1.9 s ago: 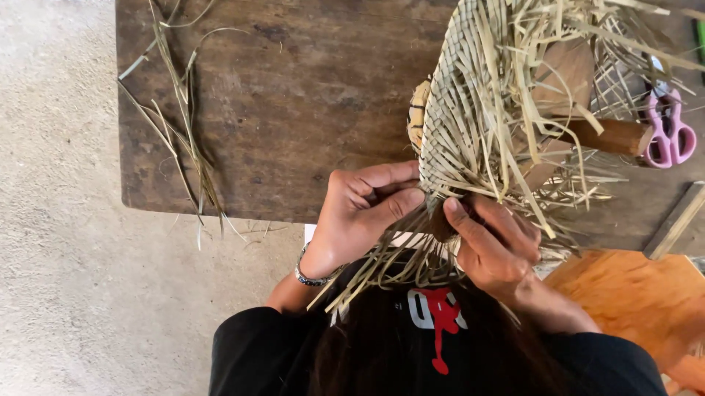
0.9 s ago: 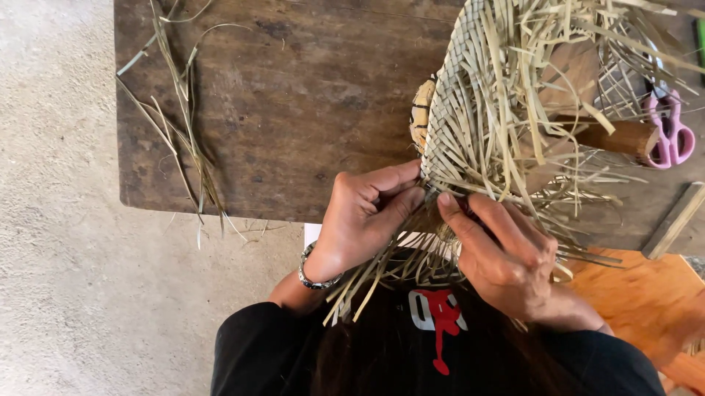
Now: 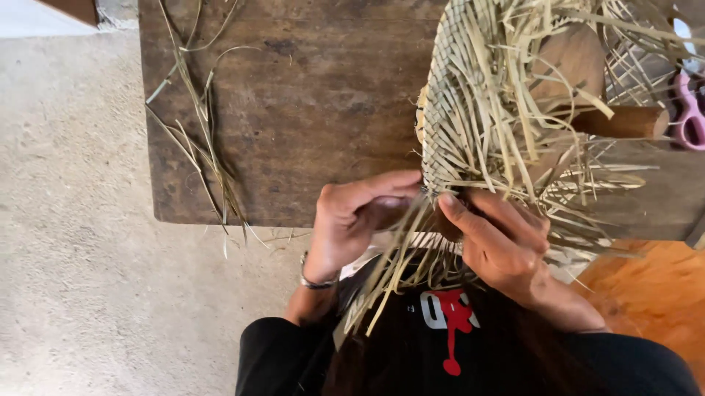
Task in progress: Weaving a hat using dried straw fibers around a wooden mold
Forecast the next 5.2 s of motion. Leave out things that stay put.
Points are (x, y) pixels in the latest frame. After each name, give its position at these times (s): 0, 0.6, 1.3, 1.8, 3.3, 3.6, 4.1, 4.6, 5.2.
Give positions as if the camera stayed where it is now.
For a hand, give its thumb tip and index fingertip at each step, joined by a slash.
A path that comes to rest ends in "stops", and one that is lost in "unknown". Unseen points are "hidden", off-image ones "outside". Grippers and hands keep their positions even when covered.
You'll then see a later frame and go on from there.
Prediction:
partly woven straw hat on wooden mold: (524, 105) (525, 103) (528, 103) (528, 103) (526, 113) (527, 125) (520, 123) (525, 139) (512, 131)
left hand: (402, 201)/(420, 179) (338, 296)/(352, 300) (399, 175)/(402, 179) (404, 179)/(407, 182) (341, 201)/(362, 145) (422, 194)/(346, 139) (418, 197)/(354, 157) (423, 205)/(413, 173) (413, 196)/(416, 176)
right hand: (476, 201)/(443, 195) (469, 207)/(437, 197) (466, 205)/(434, 193) (462, 200)/(432, 191) (450, 215)/(435, 191) (469, 228)/(434, 201) (537, 270)/(511, 244) (561, 323)/(580, 317) (465, 222)/(452, 210)

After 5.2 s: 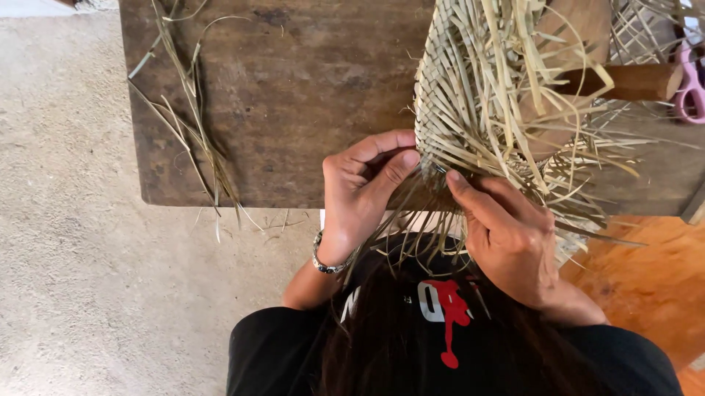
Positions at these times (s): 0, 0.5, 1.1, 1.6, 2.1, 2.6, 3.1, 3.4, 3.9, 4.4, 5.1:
partly woven straw hat on wooden mold: (518, 86) (519, 80) (521, 72) (519, 69) (520, 73) (520, 72) (522, 65) (528, 66) stops
left hand: (414, 157)/(416, 137) (429, 160)/(422, 144) (427, 160)/(421, 138) (423, 164)/(418, 142) (423, 166)/(420, 144) (421, 169)/(419, 147) (389, 180)/(413, 158) (398, 196)/(409, 204) (392, 164)/(402, 166) (410, 147)/(416, 154) (411, 162)/(408, 154)
right hand: (466, 189)/(453, 173) (457, 177)/(445, 173) (469, 177)/(447, 173) (468, 179)/(442, 171) (452, 175)/(437, 173) (451, 179)/(431, 171) (445, 176)/(443, 171) (439, 174)/(436, 171) (432, 169)/(429, 169) (435, 175)/(434, 172) (438, 181)/(440, 168)

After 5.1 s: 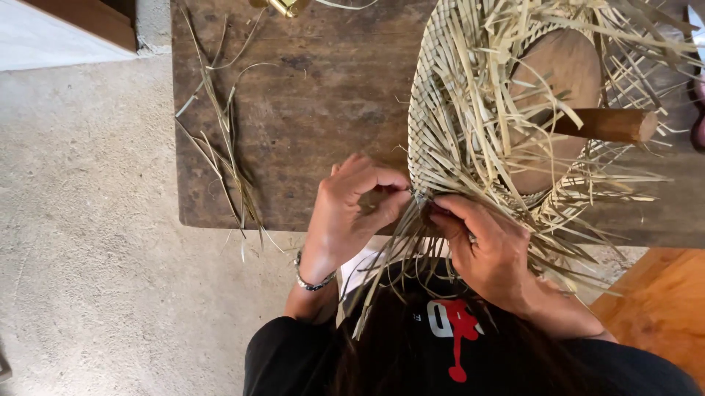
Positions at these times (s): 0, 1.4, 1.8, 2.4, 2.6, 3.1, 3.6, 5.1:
partly woven straw hat on wooden mold: (514, 110) (513, 115) (508, 114) (512, 116) (513, 117) (511, 114) (508, 117) (494, 119)
left hand: (407, 195)/(404, 188) (414, 196)/(346, 154) (407, 191)/(336, 154) (411, 196)/(340, 173) (413, 199)/(337, 175) (394, 187)/(337, 182) (419, 197)/(351, 153) (408, 200)/(412, 196)
right hand: (437, 211)/(438, 200) (421, 231)/(420, 198) (537, 270)/(481, 229) (525, 272)/(480, 236) (522, 269)/(478, 232) (520, 271)/(490, 260) (519, 265)/(480, 241) (452, 218)/(431, 208)

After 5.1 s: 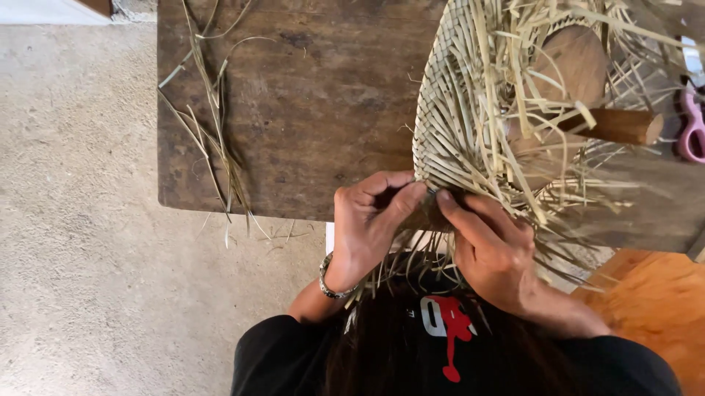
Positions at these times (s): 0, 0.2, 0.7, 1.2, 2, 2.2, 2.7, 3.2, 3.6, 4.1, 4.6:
left hand: (423, 185)/(425, 182) (430, 183)/(430, 191) (414, 186)/(422, 178) (414, 188)/(422, 180) (415, 186)/(424, 184) (420, 190)/(431, 187) (396, 204)/(419, 202) (336, 298)/(354, 294) (398, 199)/(402, 193) (388, 173)/(399, 186) (390, 171)/(401, 184)
right hand: (460, 208)/(442, 196) (459, 203)/(441, 196) (460, 202)/(438, 198) (456, 205)/(434, 198) (444, 200)/(430, 200) (454, 194)/(437, 198) (443, 196)/(436, 195) (443, 201)/(432, 197) (440, 197)/(431, 195) (441, 199)/(433, 192) (433, 196)/(423, 192)

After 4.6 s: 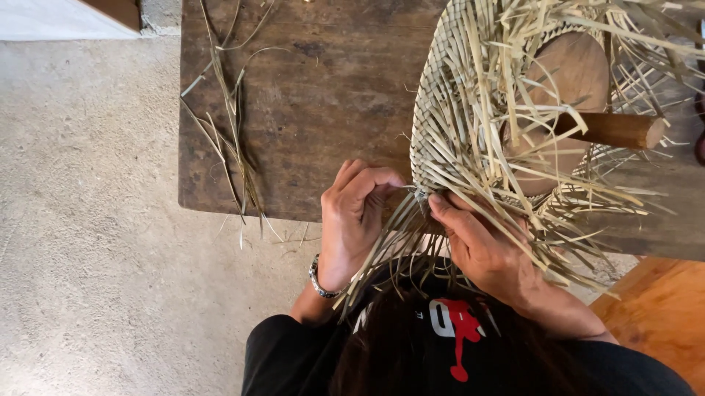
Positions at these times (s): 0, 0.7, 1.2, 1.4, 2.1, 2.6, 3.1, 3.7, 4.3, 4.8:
partly woven straw hat on wooden mold: (518, 112) (520, 113) (519, 116) (522, 111) (520, 109) (515, 112) (514, 118) (522, 132) (514, 120) (515, 119)
left hand: (390, 175)/(400, 188) (390, 175)/(397, 187) (431, 178)/(410, 191) (419, 206)/(414, 195) (396, 180)/(375, 132) (413, 189)/(332, 141) (406, 189)/(330, 149) (411, 199)/(392, 165) (413, 202)/(406, 170) (422, 205)/(412, 179)
right hand: (430, 199)/(421, 195) (426, 204)/(422, 194) (432, 211)/(431, 209) (435, 214)/(435, 202) (447, 228)/(426, 198) (439, 229)/(421, 199) (492, 262)/(450, 217) (624, 366)/(594, 333) (468, 233)/(444, 210) (465, 223)/(438, 209)

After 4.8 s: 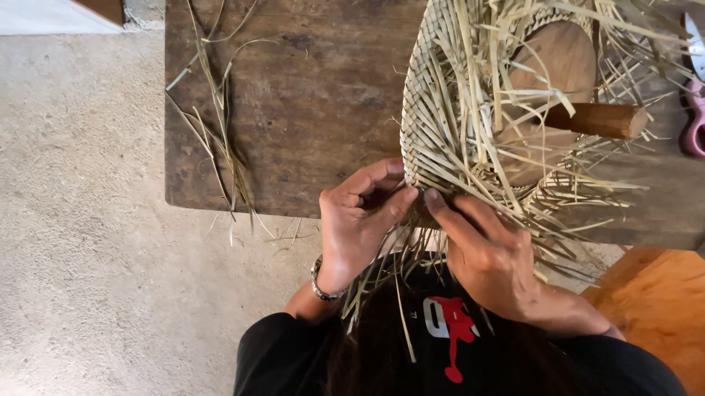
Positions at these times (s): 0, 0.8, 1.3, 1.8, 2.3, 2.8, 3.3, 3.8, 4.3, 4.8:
left hand: (415, 193)/(405, 166) (415, 194)/(410, 175) (416, 192)/(414, 179) (411, 200)/(415, 184) (367, 250)/(370, 248) (405, 190)/(385, 158) (395, 184)/(345, 122) (407, 190)/(328, 114) (415, 195)/(319, 143) (408, 195)/(313, 155)
right hand: (458, 212)/(431, 198) (461, 211)/(431, 205) (445, 201)/(420, 199) (437, 203)/(426, 198) (426, 205)/(421, 202) (429, 206)/(423, 205) (433, 208)/(426, 209) (450, 220)/(426, 204) (442, 222)/(422, 205) (501, 260)/(456, 218)

